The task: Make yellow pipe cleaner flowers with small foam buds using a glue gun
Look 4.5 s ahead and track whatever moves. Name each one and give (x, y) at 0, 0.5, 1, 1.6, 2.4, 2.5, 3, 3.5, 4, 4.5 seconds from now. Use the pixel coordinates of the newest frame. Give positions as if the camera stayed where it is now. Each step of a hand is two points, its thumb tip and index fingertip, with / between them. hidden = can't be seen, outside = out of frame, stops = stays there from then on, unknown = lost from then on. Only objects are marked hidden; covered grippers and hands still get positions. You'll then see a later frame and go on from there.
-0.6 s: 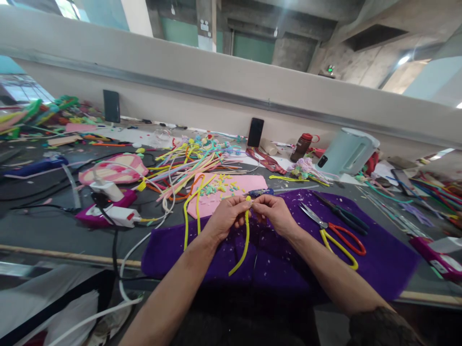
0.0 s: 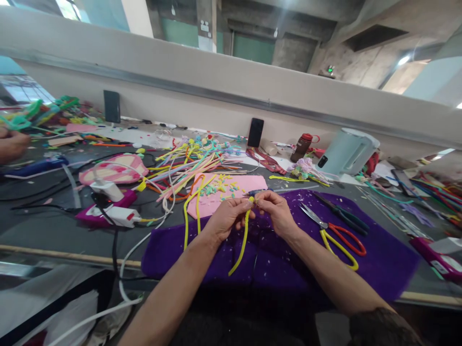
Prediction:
yellow pipe cleaner: (245, 238) (244, 238) (247, 238) (242, 239) (228, 249) (230, 249) (229, 252) stops
small yellow foam bud: (252, 199) (250, 198) (250, 198) (263, 201) (272, 213) (271, 216) (268, 220) stops
left hand: (253, 203)/(253, 211) (252, 203)/(251, 210) (252, 202)/(247, 209) (256, 210)/(250, 217) (268, 225)/(264, 231) stops
right hand: (258, 203)/(258, 205) (254, 206)/(253, 205) (254, 204)/(255, 209) (266, 202)/(264, 203) (277, 213)/(275, 214) (276, 217)/(273, 217) (273, 220)/(270, 221) (273, 221)/(269, 223) stops

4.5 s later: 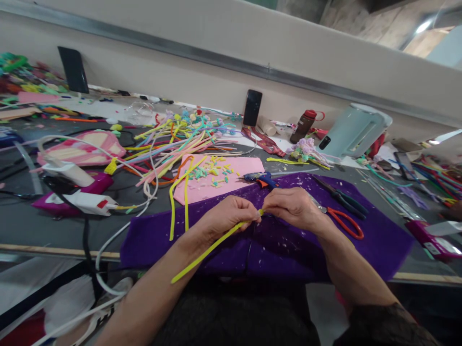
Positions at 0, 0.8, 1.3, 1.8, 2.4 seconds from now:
yellow pipe cleaner: (217, 244) (228, 244) (225, 249) (228, 247) (235, 241)
small yellow foam bud: (261, 211) (258, 198) (261, 204) (261, 205) (259, 197)
left hand: (261, 216)/(258, 223) (256, 202)/(256, 212) (258, 207)/(257, 217) (259, 207)/(257, 218) (257, 201)/(256, 209)
right hand: (268, 212)/(263, 214) (263, 208)/(255, 192) (264, 211)/(256, 201) (264, 204)/(260, 202) (274, 186)/(259, 191)

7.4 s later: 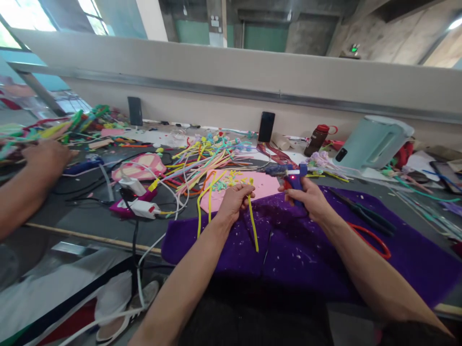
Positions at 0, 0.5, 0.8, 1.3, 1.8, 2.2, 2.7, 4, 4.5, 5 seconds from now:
blue glue gun: (291, 174) (289, 185) (289, 185) (288, 186) (288, 186) (286, 186) (285, 187) (279, 190) hidden hidden
left hand: (254, 188)/(253, 192) (254, 191)/(253, 193) (254, 190)/(253, 195) (255, 190)/(254, 195) (255, 191)/(254, 196) (255, 190)/(254, 195) (255, 190)/(253, 195) (246, 182)/(245, 187) stops
right hand: (289, 191)/(288, 185) (287, 201)/(288, 211) (287, 201)/(287, 210) (286, 201)/(284, 204) (285, 200)/(284, 203) (284, 201)/(282, 199) (285, 201)/(282, 200) (284, 190)/(288, 194) (254, 184)/(256, 183) (252, 177)/(252, 177)

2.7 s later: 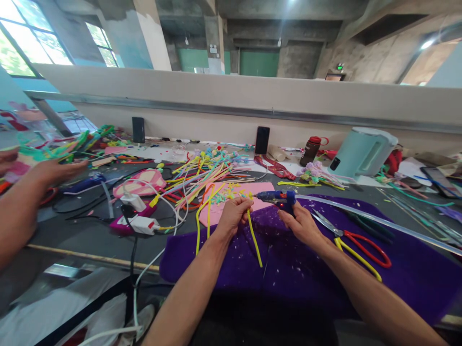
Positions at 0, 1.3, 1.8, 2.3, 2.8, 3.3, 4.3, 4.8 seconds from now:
yellow pipe cleaner: (253, 231) (246, 224) (246, 226) (246, 225) (249, 231) (253, 234) stops
blue glue gun: (281, 198) (277, 201) hidden hidden hidden (264, 202) stops
left hand: (253, 202)/(252, 207) (244, 195)/(243, 200) (244, 195)/(244, 200) (245, 196)/(244, 202) (249, 198)/(249, 203) (256, 204)/(254, 209) stops
right hand: (282, 212)/(280, 211) (282, 201)/(286, 204) (252, 195)/(255, 195) (250, 189)/(251, 189) (259, 198)/(257, 192) (257, 206)/(257, 204) (260, 206)/(260, 208) (259, 206)/(259, 208)

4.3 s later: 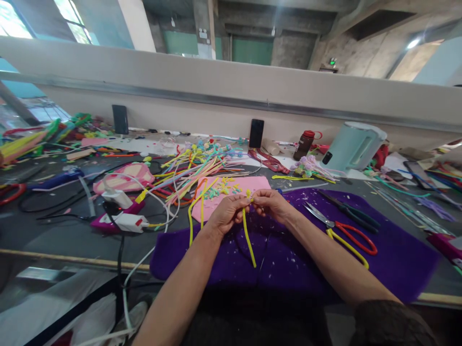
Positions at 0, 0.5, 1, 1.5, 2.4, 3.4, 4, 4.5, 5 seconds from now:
yellow pipe cleaner: (246, 231) (246, 231) (243, 232) (222, 236) stops
small yellow foam bud: (250, 194) (249, 194) (248, 195) (259, 198) (258, 204) stops
left hand: (251, 200)/(248, 206) (251, 201)/(248, 206) (249, 202)/(245, 209) (253, 208)/(250, 213) (252, 213)/(251, 218) stops
right hand: (255, 201)/(255, 203) (254, 201)/(254, 202) (253, 201)/(252, 202) (264, 198)/(263, 200) (263, 204)/(260, 206) (265, 202)/(263, 204) (262, 205)/(260, 207) (262, 207)/(260, 209) (264, 203)/(259, 205)

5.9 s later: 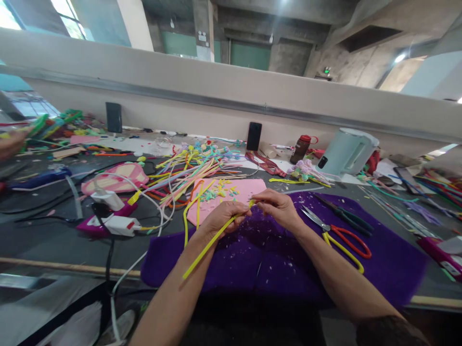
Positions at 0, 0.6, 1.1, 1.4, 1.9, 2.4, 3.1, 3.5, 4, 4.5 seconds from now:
yellow pipe cleaner: (215, 237) (215, 239) (214, 239) (213, 240) (215, 239) (229, 241) (228, 238) (238, 231) (237, 233) (238, 229)
blue glue gun: (258, 198) (258, 198) (258, 198) (258, 198) (258, 198) (268, 197) (270, 191) (286, 179) (286, 179) (277, 187)
left hand: (248, 209)/(249, 217) (248, 210)/(250, 218) (249, 210)/(250, 218) (250, 212)/(250, 221) (247, 206)/(247, 212) (241, 201)/(244, 206) (239, 199)/(244, 201) (235, 195)/(241, 199) stops
right hand: (260, 205)/(253, 198) (259, 208)/(252, 202) (265, 202)/(258, 191) (256, 221)/(251, 205) (261, 206)/(258, 189) (277, 193)/(280, 194) (278, 198)/(280, 201) (285, 190)/(280, 186) (280, 202)/(280, 191) (276, 207)/(276, 207)

